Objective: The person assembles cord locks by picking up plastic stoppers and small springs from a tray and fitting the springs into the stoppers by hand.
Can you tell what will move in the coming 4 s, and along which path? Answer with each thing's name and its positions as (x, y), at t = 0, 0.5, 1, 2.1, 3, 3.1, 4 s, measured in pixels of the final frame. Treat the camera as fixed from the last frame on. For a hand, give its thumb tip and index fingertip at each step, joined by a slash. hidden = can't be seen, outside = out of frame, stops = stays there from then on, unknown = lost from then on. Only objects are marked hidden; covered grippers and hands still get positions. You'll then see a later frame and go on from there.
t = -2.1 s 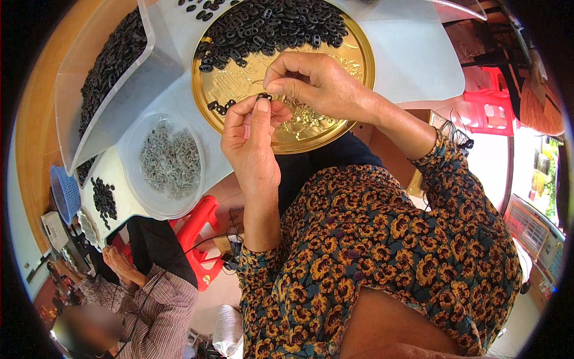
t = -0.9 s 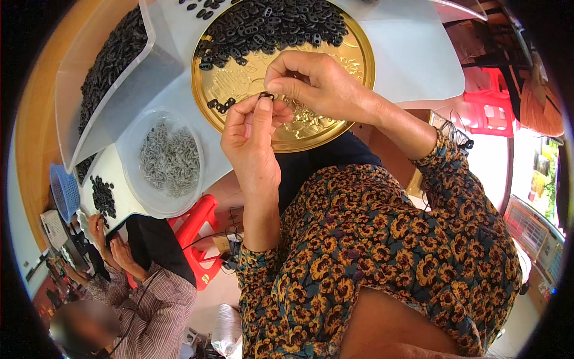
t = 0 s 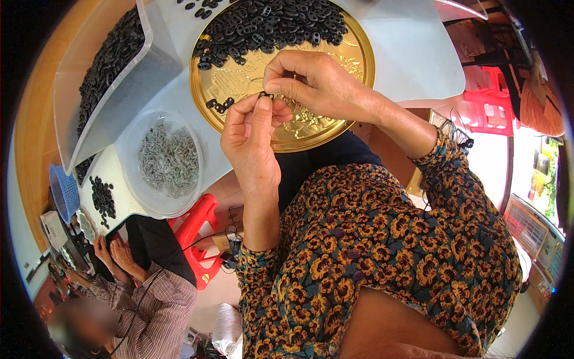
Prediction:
small black plastic cord lock plunger: (262, 95) (260, 95) (261, 96) (261, 95) (262, 87) (261, 91) (271, 103)
right hand: (272, 86)/(275, 82) (269, 91)/(273, 87) (266, 83)/(266, 87) (268, 81)/(270, 82) (272, 74)/(271, 75) (274, 71)/(273, 73) (280, 100)/(284, 93)

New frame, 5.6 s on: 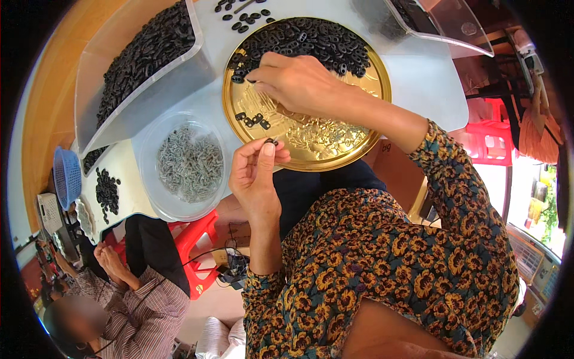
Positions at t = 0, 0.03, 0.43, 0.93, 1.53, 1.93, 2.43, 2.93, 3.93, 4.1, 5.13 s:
small black plastic cord lock plunger: (271, 142) (271, 142) (270, 143) (269, 140) (277, 128) (276, 126) (269, 120) (268, 119) (280, 120) stops
black oval cord lock housing: (251, 81) (252, 81) (271, 97) (273, 98) (278, 94) (279, 101) (277, 112) (277, 117) (288, 107) (287, 108) (280, 110)
small metal spring: hidden hidden hidden hidden hidden (279, 122) (271, 115) (268, 114) hidden hidden hidden
right hand: (265, 89)/(264, 81) (263, 88)/(263, 80) (276, 99)/(278, 91) (276, 101)/(277, 91) (286, 89)/(277, 89) (293, 99)/(282, 95) (292, 115)/(284, 105) (294, 122)/(288, 111) (300, 107)/(290, 100) (299, 109)/(290, 100) (294, 113)/(290, 102)

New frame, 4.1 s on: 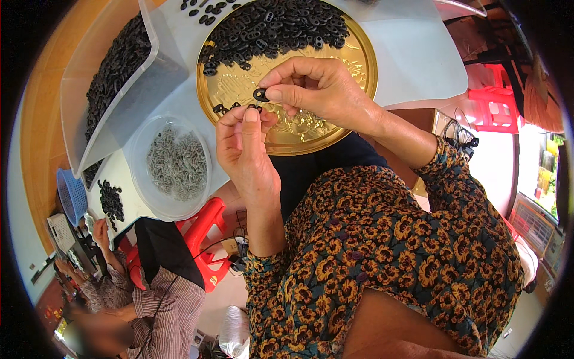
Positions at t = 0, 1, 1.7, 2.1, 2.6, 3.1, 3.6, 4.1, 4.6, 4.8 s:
black oval cord lock housing: (261, 94) (254, 97) (251, 106) (250, 113) (252, 117) hidden hidden hidden hidden hidden
small black plastic cord lock plunger: hidden hidden hidden hidden hidden hidden hidden (250, 73) (255, 85) (256, 94)
left hand: (251, 111)/(246, 107) (248, 110)/(247, 106) (229, 124)/(247, 97) (237, 124)/(256, 98) (243, 126)/(259, 106) (250, 123)/(245, 91) (246, 129)/(245, 115) (242, 136)/(242, 122) (246, 121)/(244, 108) (256, 116)/(247, 101)
right hand: (272, 93)/(264, 85) (270, 98)/(264, 87) (263, 98)/(250, 86) (262, 111)/(247, 87) (266, 109)/(251, 85) (314, 35)/(301, 19) (322, 7)/outside (253, 75)/(256, 68) (261, 90)/(252, 80) (256, 87)/(250, 88)

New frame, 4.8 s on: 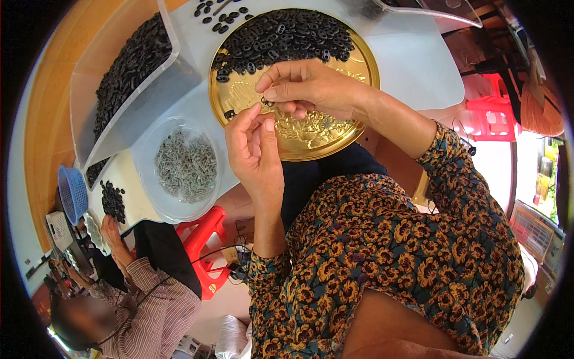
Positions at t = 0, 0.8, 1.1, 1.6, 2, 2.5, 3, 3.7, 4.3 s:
small black plastic cord lock plunger: (267, 101) (287, 128) (305, 146) (311, 150) (315, 153) (321, 157) (318, 155) (279, 160) (278, 156)
left hand: (267, 121)/(259, 107) (287, 135)/(280, 124) (303, 157)/(299, 143) (316, 156)/(310, 146) (325, 158)/(325, 147) (320, 164)/(320, 152) (316, 163)/(315, 148) (274, 165)/(268, 153) (272, 160)/(267, 149)
right hand: (268, 94)/(261, 95) (302, 129)/(299, 119) (316, 152)/(317, 137) (335, 156)/(330, 148) (343, 154)/(338, 146) (336, 162)/(327, 149) (329, 157)/(321, 147) (332, 104)/(333, 99) (331, 100)/(336, 97)

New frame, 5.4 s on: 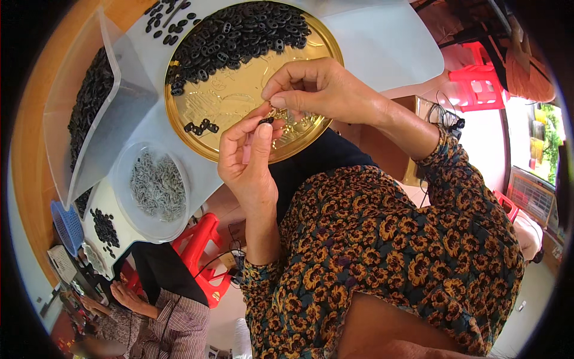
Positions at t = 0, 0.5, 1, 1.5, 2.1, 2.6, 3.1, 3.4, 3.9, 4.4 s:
small black plastic cord lock plunger: (266, 121) (256, 115) (257, 116) (258, 116) (262, 120) (251, 119) (256, 123) (259, 124) (254, 125) (247, 126)
left hand: (266, 126)/(258, 117) (252, 121)/(249, 113) (256, 121)/(251, 111) (259, 120)/(252, 116) (262, 121)/(257, 118) (247, 123)/(245, 116) (254, 128)/(252, 122) (257, 131)/(254, 124) (256, 130)/(254, 125) (246, 129)/(246, 127)
right hand: (277, 102)/(270, 97) (270, 100)/(271, 99) (268, 108)/(273, 98) (270, 109)/(271, 100) (271, 113)/(273, 105) (263, 105)/(263, 102) (269, 117)/(269, 108) (271, 122)/(271, 111) (267, 128)/(271, 120) (262, 121)/(259, 112)

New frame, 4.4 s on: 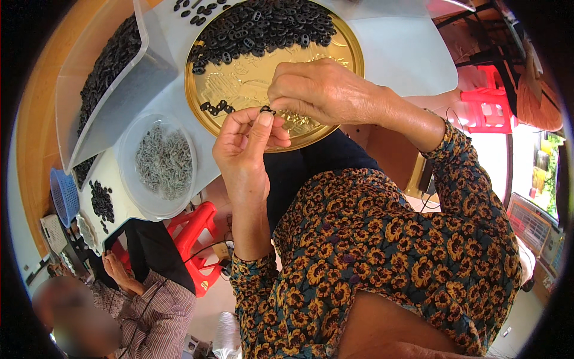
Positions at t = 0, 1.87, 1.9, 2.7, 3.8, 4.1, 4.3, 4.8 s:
small black plastic cord lock plunger: (267, 110) (254, 139) (253, 139) (236, 124) (239, 132) (237, 131) (235, 128) (234, 125)
black oval cord lock housing: hidden hidden hidden (239, 90) (241, 94) (240, 94) (242, 93) (243, 102)
left hand: (266, 113)/(266, 111) (250, 144)/(251, 140) (250, 143)/(250, 139) (234, 129)/(230, 118) (237, 139)/(231, 126) (237, 136)/(231, 123) (234, 134)/(229, 121) (232, 131)/(227, 119)
right hand: (284, 107)/(282, 99) (221, 75)/(216, 67) (223, 77)/(218, 69) (242, 83)/(236, 82) (251, 101)/(241, 84) (253, 102)/(243, 86) (253, 92)/(244, 85) (254, 99)/(248, 92)

